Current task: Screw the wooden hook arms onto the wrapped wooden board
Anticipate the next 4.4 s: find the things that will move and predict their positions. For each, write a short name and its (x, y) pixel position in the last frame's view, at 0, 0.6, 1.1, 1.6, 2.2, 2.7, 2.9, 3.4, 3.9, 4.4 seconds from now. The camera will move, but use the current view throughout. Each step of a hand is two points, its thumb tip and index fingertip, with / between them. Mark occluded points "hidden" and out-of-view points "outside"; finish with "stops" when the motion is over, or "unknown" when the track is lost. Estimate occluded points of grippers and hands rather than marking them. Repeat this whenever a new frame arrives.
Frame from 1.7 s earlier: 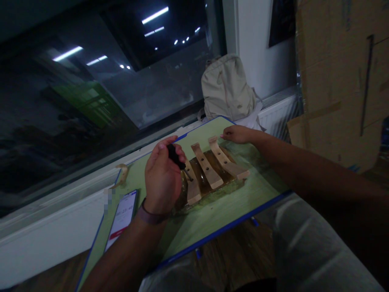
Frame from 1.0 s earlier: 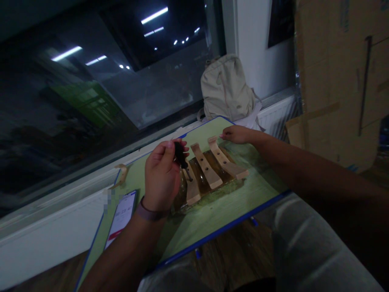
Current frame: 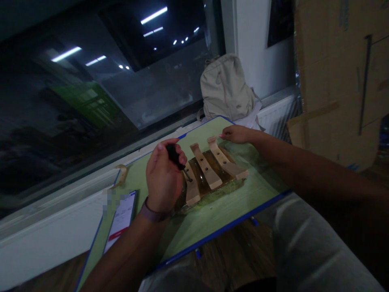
left hand: (162, 139)/(175, 142) (173, 141)/(172, 149) (171, 140)/(172, 148) (167, 139)/(176, 146) (160, 141)/(172, 143) (168, 142)/(171, 147) (163, 141)/(177, 144) (157, 141)/(171, 141) (166, 140)/(174, 137) (171, 140)/(175, 141)

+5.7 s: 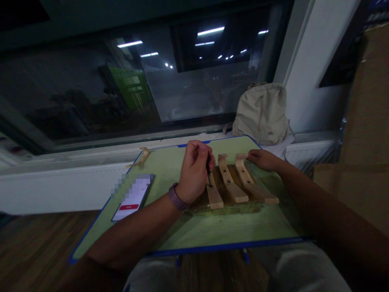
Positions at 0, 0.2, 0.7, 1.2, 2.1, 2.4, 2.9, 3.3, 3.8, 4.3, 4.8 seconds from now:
left hand: (205, 141)/(205, 148) (211, 141)/(212, 151) (212, 143)/(210, 152) (219, 145)/(216, 150) (214, 141)/(217, 148) (215, 142)/(218, 150) (210, 140)/(214, 145) (210, 143)/(216, 143) (203, 142)/(211, 141) (205, 141)/(213, 146) (208, 142)/(214, 148)

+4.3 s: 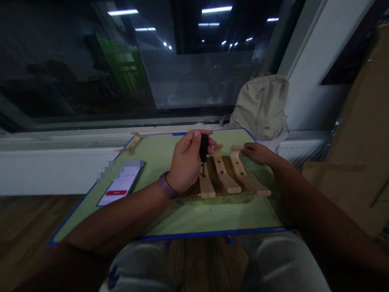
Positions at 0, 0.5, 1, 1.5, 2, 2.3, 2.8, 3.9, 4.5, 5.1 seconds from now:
left hand: (202, 127)/(210, 133) (205, 129)/(210, 136) (205, 129)/(211, 135) (205, 130)/(207, 135) (204, 128)/(213, 136) (209, 133)/(209, 142) (197, 127)/(204, 142) (210, 129)/(203, 137) (206, 125)/(209, 135) (204, 123)/(207, 133)

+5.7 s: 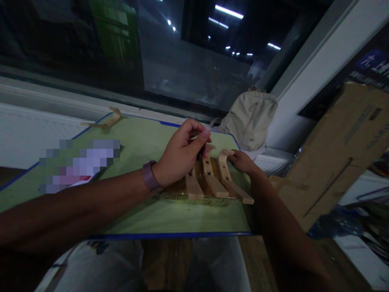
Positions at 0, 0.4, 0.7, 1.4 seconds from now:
left hand: (216, 131)/(207, 135) (212, 128)/(203, 133) (204, 117)/(208, 127) (213, 128)/(205, 135)

